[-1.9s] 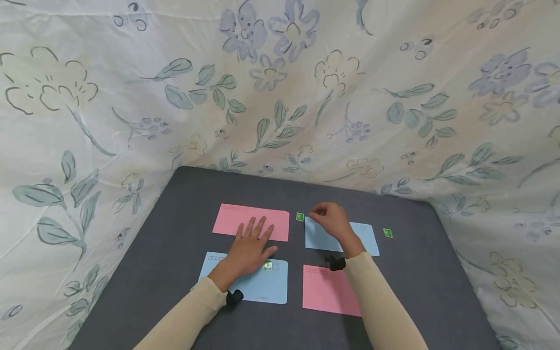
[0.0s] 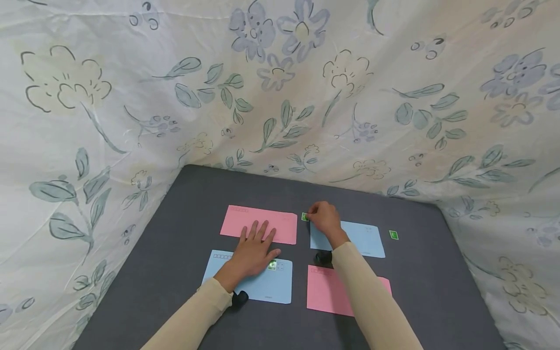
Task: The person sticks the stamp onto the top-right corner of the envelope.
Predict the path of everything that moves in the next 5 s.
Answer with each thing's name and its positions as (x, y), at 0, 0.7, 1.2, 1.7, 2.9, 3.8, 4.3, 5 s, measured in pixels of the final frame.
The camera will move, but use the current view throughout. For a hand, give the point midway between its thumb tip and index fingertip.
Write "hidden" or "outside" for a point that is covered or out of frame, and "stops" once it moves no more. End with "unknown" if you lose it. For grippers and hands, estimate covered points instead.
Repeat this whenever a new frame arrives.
green postage stamp: (305, 217) (306, 216) (306, 216) (300, 210) (284, 213) (282, 215) stops
right hand: (311, 215) (309, 214) (310, 212) (307, 207) (289, 210) (286, 211) stops

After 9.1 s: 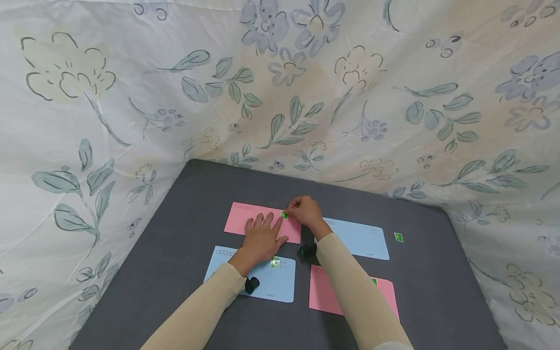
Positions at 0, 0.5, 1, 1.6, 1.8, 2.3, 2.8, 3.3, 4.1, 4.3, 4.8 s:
left hand: (285, 229) (288, 233) (291, 236) (309, 241) (314, 243) (327, 240) (337, 240) (342, 243) (345, 246) (346, 249) (348, 253)
right hand: (289, 211) (289, 211) (293, 210) (309, 210) (317, 211) (348, 216) (381, 222) (404, 229) (411, 236) (408, 235) (407, 236)

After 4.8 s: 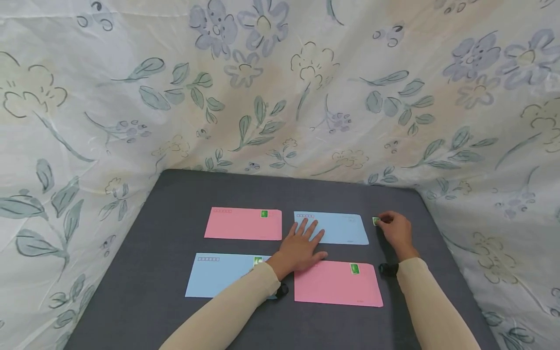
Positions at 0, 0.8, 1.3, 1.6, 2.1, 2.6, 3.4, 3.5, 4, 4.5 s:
green postage stamp: (376, 221) (376, 222) (370, 220) (362, 218) (352, 216) (347, 218) stops
right hand: (382, 220) (382, 219) (378, 216) (369, 214) (359, 213) (353, 214) stops

